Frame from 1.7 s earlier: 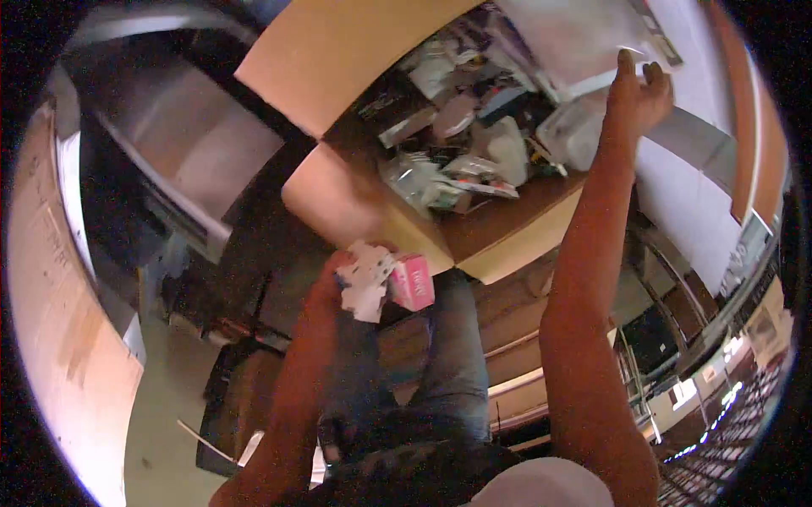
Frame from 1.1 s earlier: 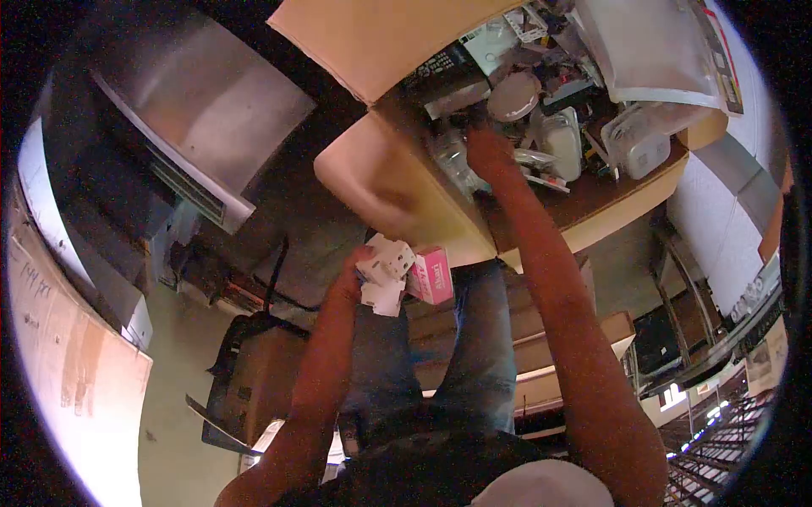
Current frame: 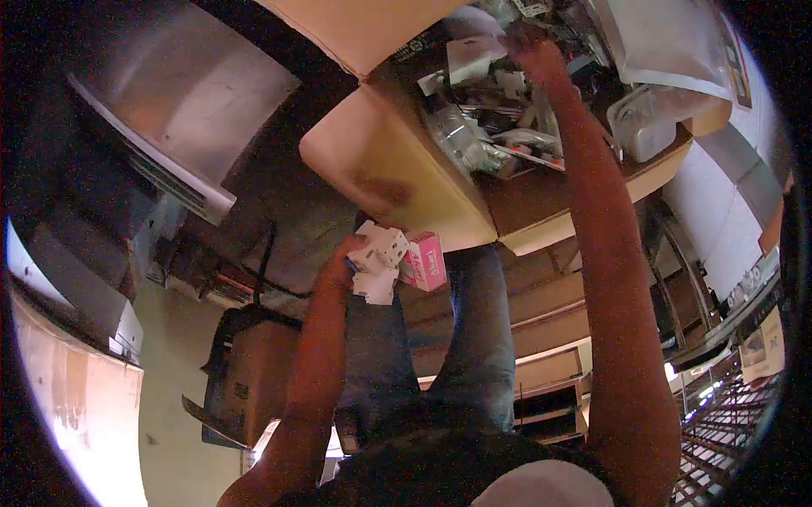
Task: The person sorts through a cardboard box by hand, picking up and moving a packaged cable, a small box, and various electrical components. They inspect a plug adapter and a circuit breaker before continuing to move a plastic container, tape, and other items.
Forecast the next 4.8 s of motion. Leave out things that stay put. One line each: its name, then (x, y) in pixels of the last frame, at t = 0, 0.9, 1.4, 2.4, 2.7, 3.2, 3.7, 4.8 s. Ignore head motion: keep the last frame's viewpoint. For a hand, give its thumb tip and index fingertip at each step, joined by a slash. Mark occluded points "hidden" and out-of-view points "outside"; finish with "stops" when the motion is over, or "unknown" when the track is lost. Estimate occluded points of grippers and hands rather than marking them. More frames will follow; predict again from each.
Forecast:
bunch of white breakers with pink box: (395, 261) (394, 260) (396, 262) (391, 256) (394, 255) (396, 247) (409, 298) (276, 464)
white circuit breaker: hidden hidden hidden hidden hidden hidden (557, 220) (171, 468)
left hand: (361, 243)/(382, 241) (358, 239)/(373, 238) (364, 240)/(386, 241) (358, 236)/(372, 236) (361, 234)/(374, 235) (368, 227)/(384, 224) (313, 293)/(351, 238) (279, 480)/(266, 460)
right hand: (503, 49)/(504, 42) (479, 124)/(495, 109) (530, 105)/(534, 101) (476, 96)/(488, 85) (460, 96)/(484, 85) (459, 94)/(468, 87) (586, 245)/(577, 203) (175, 481)/(158, 459)

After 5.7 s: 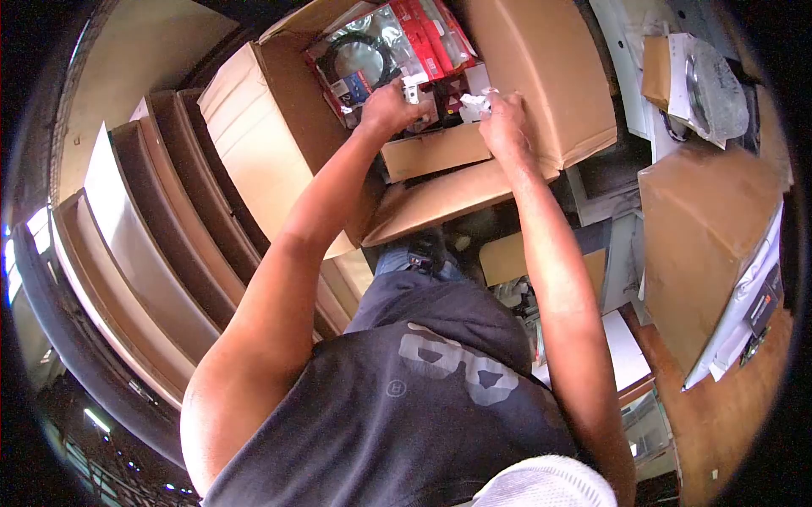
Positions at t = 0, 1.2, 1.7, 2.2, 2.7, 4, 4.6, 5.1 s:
translucent rectangular plastic container: (505, 310) (505, 310) (505, 310) (505, 310) (505, 310) (499, 314) (497, 305) (544, 286)
clear plastic tray stack: (470, 236) (470, 236) (470, 236) (512, 284) (527, 289) stops
white wall plate with rectangular holes: hidden hidden hidden hidden hidden (497, 293) (513, 284) (506, 297)
left hand: (431, 107)/(401, 90) (596, 228)/(601, 209) (541, 318)/(545, 313) (523, 287)/(524, 290) (526, 274)/(532, 275) (518, 295)/(521, 291) (531, 290)/(531, 289) (547, 305)/(547, 295)
right hand: (490, 113)/(494, 96) (551, 323)/(565, 324) (513, 321)/(510, 320) (519, 305)/(520, 306) (514, 288)/(516, 286) (497, 307)/(499, 307) (501, 309)/(496, 308) (524, 295)/(515, 294)

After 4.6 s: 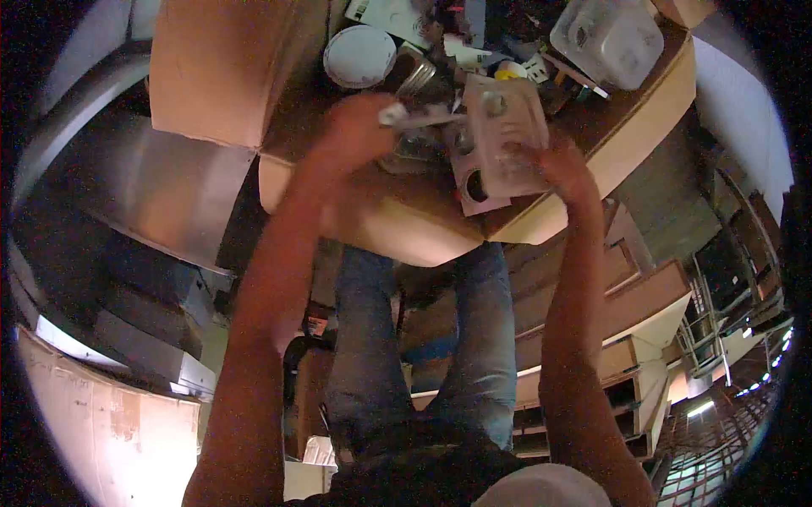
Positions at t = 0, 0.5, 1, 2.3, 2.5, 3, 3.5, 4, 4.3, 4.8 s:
bunch of white and grey circuit breakers: (395, 115) hidden hidden (385, 106) (394, 101) (404, 109) (409, 112) (359, 98) (378, 119) (365, 149)
green and white circuit breaker: hidden hidden hidden hidden hidden hidden hidden (493, 123) (435, 130) (424, 138)
translucent rectangular plastic container: (507, 134) (355, 62) (348, 61) stops
clear plastic tray stack: (416, 76) (421, 103) hidden hidden hidden hidden hidden hidden hidden (412, 89)
white wall plate with rectangular holes: (431, 120) (474, 107) stops
yellow tape roll: (507, 72) hidden hidden hidden hidden hidden (502, 97) (457, 79) stops
left hand: (389, 130)/(394, 113) (370, 72)/(353, 79) (489, 63)/(456, 33) (378, 106)/(364, 86) (386, 99)/(372, 88) (397, 114)/(384, 88) (393, 116)/(371, 98) (313, 104)/(363, 71) (314, 125)/(369, 87) (341, 134)/(367, 111)
right hand: (506, 156)/(517, 131) (426, 106)/(450, 104) (502, 84)/(526, 82) (474, 75)/(479, 52) (477, 83)/(483, 57) (453, 93)/(454, 66) (461, 119)/(461, 88) (464, 138)/(491, 98) (424, 157)/(463, 107) (427, 167)/(454, 129)

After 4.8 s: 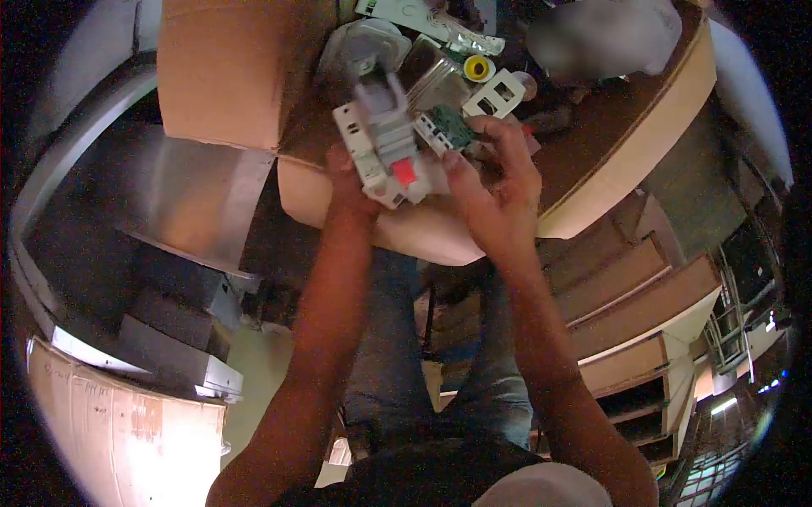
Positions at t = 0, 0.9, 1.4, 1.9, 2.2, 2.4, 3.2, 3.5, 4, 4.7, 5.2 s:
bunch of white and grey circuit breakers: (383, 146) (363, 179) (362, 175) (370, 158) (383, 230) (361, 326) (336, 496) (368, 430) (365, 386) (366, 322) (366, 322)
green and white circuit breaker: (443, 131) (395, 220) (393, 222) (399, 216) (403, 316) (397, 440) outside hidden hidden hidden hidden
small white breaker module: hidden hidden (507, 68) (486, 139) (563, 223) (596, 247) outside (281, 434) (303, 389) stops
left hand: (357, 132)/(383, 106) (346, 168)/(380, 145) (338, 170)/(370, 145) (333, 178)/(366, 153) (328, 305)/(366, 261) (320, 443)/(339, 400) outside (381, 482)/(378, 468) (364, 455)/(365, 433) (375, 421)/(382, 407) (401, 405)/(395, 394)
right hand: (449, 161)/(475, 120) (532, 45)/(557, 67) (498, 88)/(530, 75) (474, 152)/(494, 134) (564, 272)/(580, 240) (604, 310)/(620, 273) unknown

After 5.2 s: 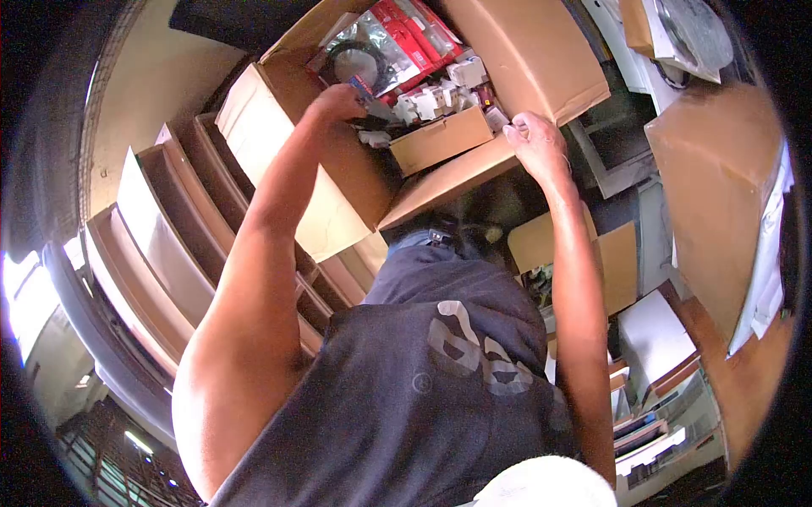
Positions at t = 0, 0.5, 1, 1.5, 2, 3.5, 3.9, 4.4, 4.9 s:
translucent rectangular plastic container: (536, 185) (536, 185) (536, 185) (536, 185) (536, 185) hidden (579, 256) stops
outlet plate with round holes: (470, 214) (470, 214) (470, 214) (470, 214) (506, 253) hidden hidden (576, 233) (563, 229)
left hand: (358, 113)/(357, 102) (405, 113)/(398, 99) (379, 137)/(373, 122) (587, 222)/(593, 206) (564, 272)/(567, 267) (578, 253)/(591, 242) (576, 259)/(588, 252) (573, 265)/(580, 258) (565, 253)/(569, 249)
right hand: (510, 129)/(520, 123) (524, 139)/(532, 133) (563, 280)/(567, 280) (525, 317)/(521, 315) (534, 272)/(531, 272) (525, 260)/(520, 265) (559, 263)/(553, 263) (569, 255)/(564, 251) (518, 253)/(519, 252)

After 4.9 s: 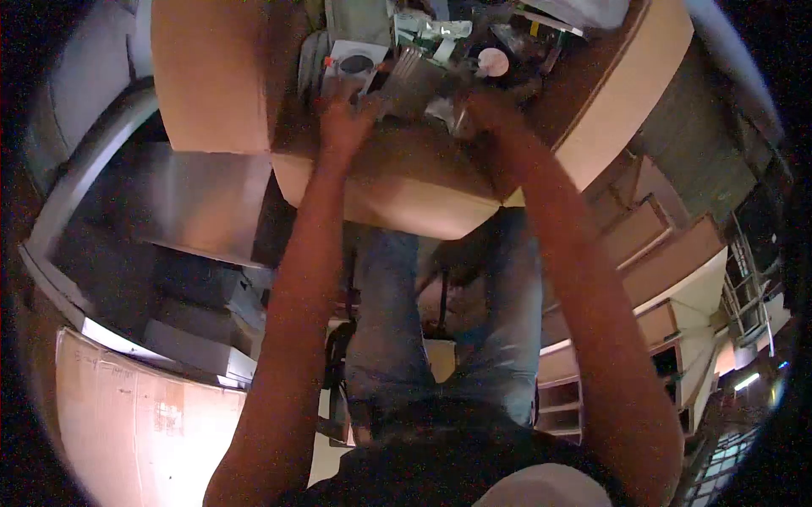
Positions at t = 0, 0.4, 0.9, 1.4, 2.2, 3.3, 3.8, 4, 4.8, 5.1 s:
white wall plate with rectangular holes: hidden (446, 104) (343, 60) (352, 70) (352, 70) hidden hidden hidden hidden hidden
outlet plate with round holes: (354, 67) (355, 67) (348, 80) (342, 92) (342, 92) hidden hidden hidden hidden hidden
left hand: (376, 99)/(360, 80) (380, 94)/(367, 84) (353, 93)/(339, 81) (454, 119)/(451, 104) (449, 118)/(442, 117) unknown
right hand: (470, 113)/(469, 98) (473, 95)/(461, 75) (481, 110)/(480, 97) (496, 97)/(495, 94) (506, 115)/(505, 97) unknown

